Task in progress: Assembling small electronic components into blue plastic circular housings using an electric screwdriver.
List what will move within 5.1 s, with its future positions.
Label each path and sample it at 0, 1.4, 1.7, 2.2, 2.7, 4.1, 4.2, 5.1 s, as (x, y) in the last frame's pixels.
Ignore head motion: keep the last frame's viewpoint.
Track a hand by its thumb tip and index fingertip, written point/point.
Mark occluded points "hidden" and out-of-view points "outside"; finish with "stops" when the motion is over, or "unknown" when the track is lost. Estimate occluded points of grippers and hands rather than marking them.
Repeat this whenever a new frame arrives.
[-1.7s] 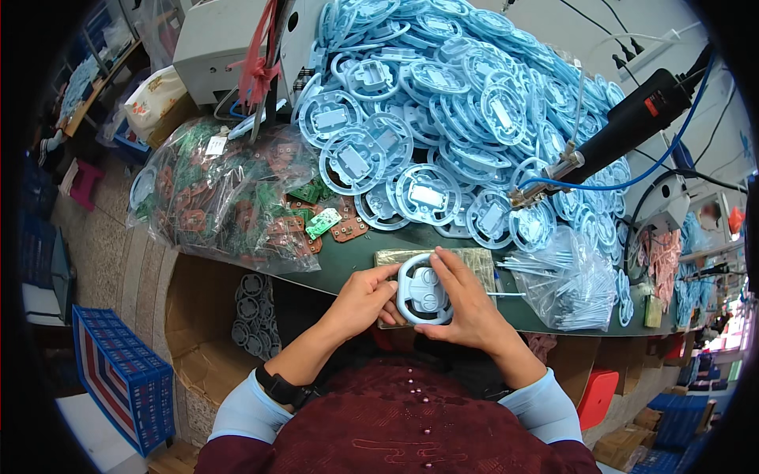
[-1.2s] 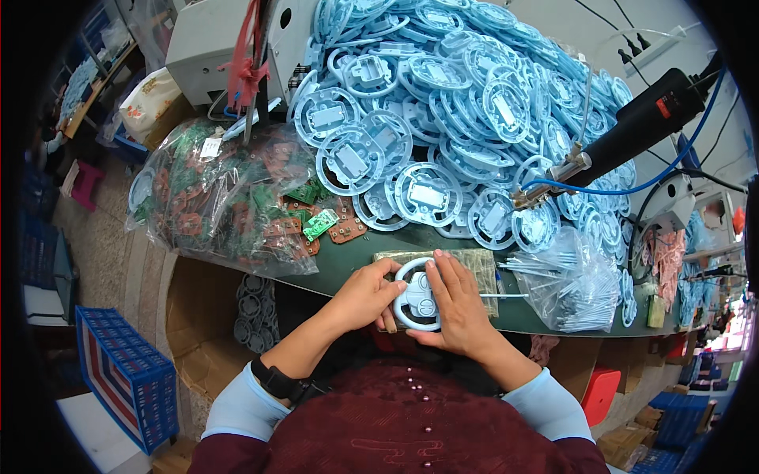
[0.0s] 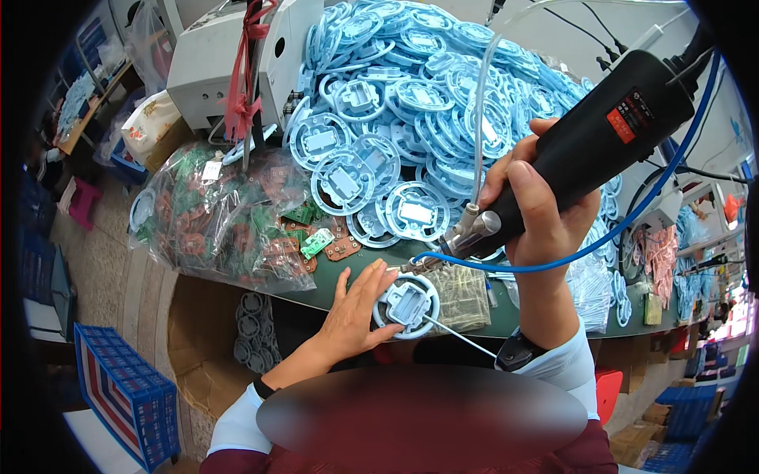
blue toy steering wheel with stick: (407, 306) (409, 304) (408, 303) (410, 303) (409, 295) (404, 280) stops
black electric screwdriver: (581, 152) (515, 128) (625, 194) (597, 183) (610, 197) (575, 217) (570, 212) (608, 194)
left hand: (398, 329)/(384, 267) (403, 328)/(386, 267) (407, 333)/(402, 277) (405, 338)/(405, 283) (411, 329)/(405, 273) (413, 325)/(405, 269) (413, 325)/(405, 269) (426, 319)/(434, 302)
right hand: (515, 166)/(531, 121) (426, 185)/(450, 130) (589, 190)/(601, 131) (528, 194)/(549, 156) (538, 218)/(565, 156) (452, 266)/(486, 202) (447, 268)/(479, 203) (545, 206)/(569, 159)

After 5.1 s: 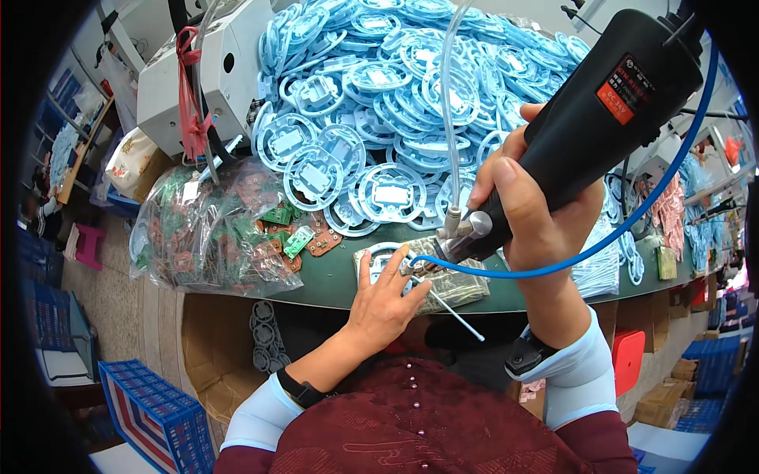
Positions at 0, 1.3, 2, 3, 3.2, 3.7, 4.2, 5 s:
blue toy steering wheel with stick: (387, 268) (325, 276) (256, 379) hidden hidden hidden hidden hidden
black electric screwdriver: (579, 136) (553, 67) stops
blue circular housing base: (391, 193) (391, 193) (387, 193) (423, 272) (421, 273) (415, 272) (412, 272) (410, 267)
small green and brown circuit board: (298, 242) (298, 242) (298, 242) (374, 277) (372, 283) (399, 275) (408, 272) (408, 270)
left hand: (420, 302)/(425, 283) (324, 305)/(309, 259) (258, 382)/(248, 365) (370, 284)/(364, 266) (372, 292)/(373, 283) (397, 282)/(398, 273) (404, 277)/(408, 270) (402, 284)/(411, 263)
right hand: (500, 160)/(522, 104) (462, 228)/(470, 201) (406, 228)/(407, 211) (428, 317)/(425, 289) (439, 305)/(434, 281) (427, 310)/(422, 297) (426, 316)/(419, 298) (523, 243)/(525, 233)

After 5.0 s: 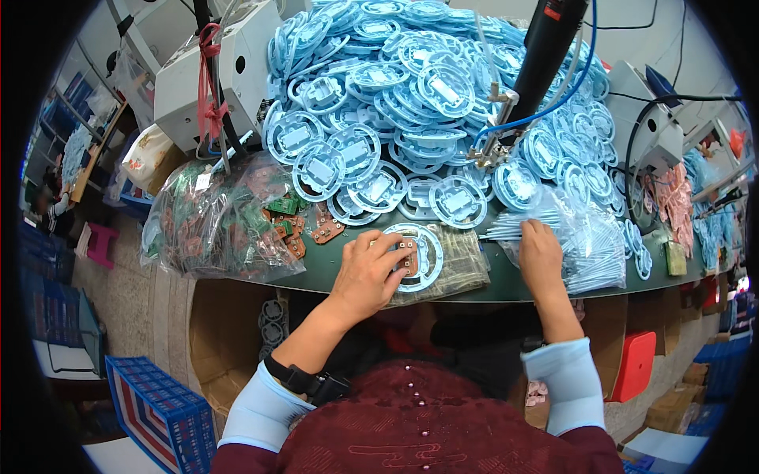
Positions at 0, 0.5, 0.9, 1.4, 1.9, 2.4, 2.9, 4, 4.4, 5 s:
black electric screwdriver: (540, 57) (540, 57) (540, 57) (540, 57) (540, 57) (540, 57) (540, 57) (535, 57) (513, 66) (538, 85)
thin blue plastic stick: hidden hidden hidden hidden (497, 249) (465, 261) (459, 259) (468, 250) stops
left hand: (402, 273)/(411, 252) (402, 276)/(410, 250) (410, 292)/(408, 254) (400, 286)/(402, 261) (410, 297)/(407, 260) (414, 299)/(404, 257) (414, 300)/(404, 256) (414, 298)/(406, 256) (417, 282)/(407, 255) (407, 270)/(404, 256)
right hand: (523, 234)/(524, 223) (532, 231)/(533, 229) (515, 236)/(513, 230) (522, 246)/(520, 239) (511, 249)/(512, 240) (474, 271)/(475, 264) (465, 269)/(464, 261) (506, 95)/(508, 61) (450, 118)/(466, 73) (471, 116)/(491, 53)

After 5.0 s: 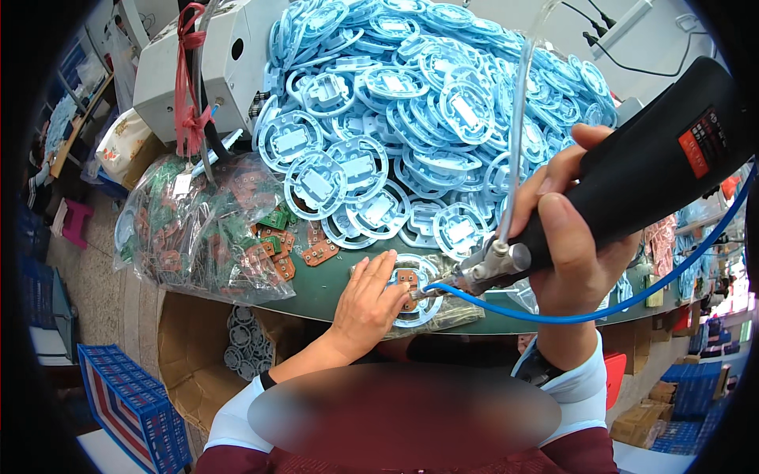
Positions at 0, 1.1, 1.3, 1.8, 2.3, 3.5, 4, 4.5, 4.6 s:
black electric screwdriver: (623, 184) (589, 166) (640, 167) (566, 132) (577, 150) (623, 252) (673, 254) (627, 239) (620, 230)
left hand: (403, 298)/(402, 284) (399, 300)/(400, 282) (397, 295)/(394, 284) (398, 332)/(403, 297) (398, 335)/(403, 299) (405, 324)/(412, 294) (412, 324)/(408, 291) stops
right hand: (547, 197)/(569, 114) (483, 211)/(522, 129) (558, 169)/(582, 91) (489, 163)/(521, 88) (492, 171)/(523, 108) (522, 251)/(569, 171) (565, 246)/(602, 143) (533, 245)/(573, 159) (523, 240)/(564, 160)

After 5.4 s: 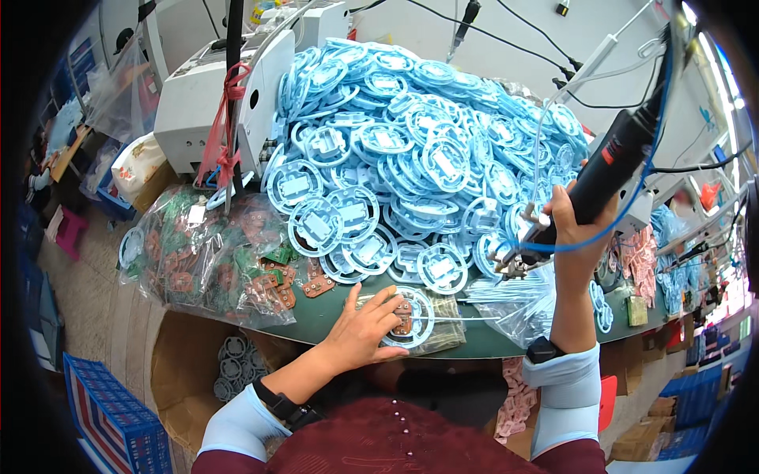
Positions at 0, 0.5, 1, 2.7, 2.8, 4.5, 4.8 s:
black electric screwdriver: (599, 180) (545, 140) stops
blue steering wheel cover: hidden hidden hidden (534, 203) (532, 199) (564, 179) (497, 313)
left hand: (403, 352)/(395, 324) (390, 332)/(386, 314) (341, 310)/(336, 299) (336, 310)/(332, 295) (336, 311)/(331, 296) (338, 313)/(336, 300) (345, 308)/(342, 293)
right hand: (562, 191)/(585, 165) (418, 262)/(424, 242) (370, 190)/(378, 163) (536, 215)/(540, 202) (533, 209)/(537, 198) (579, 179)/(582, 175) (505, 296)/(501, 282)

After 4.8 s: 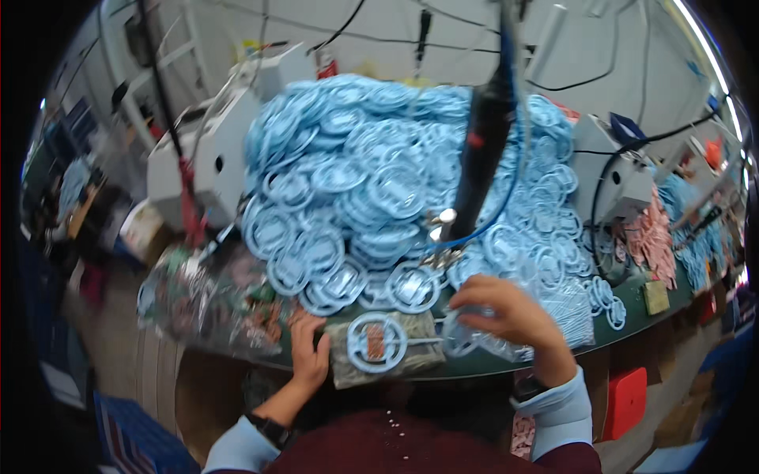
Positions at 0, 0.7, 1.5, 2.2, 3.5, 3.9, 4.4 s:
blue steering wheel cover: (460, 332) (360, 322) (360, 322) (345, 307) (357, 321) (345, 326) (358, 360)
right hand: (464, 315)/(456, 301) (431, 412)/(441, 379) (415, 368)/(430, 320) (339, 339)/(347, 280) (340, 345)/(366, 296) (343, 358)/(351, 301) (369, 381)/(365, 326)

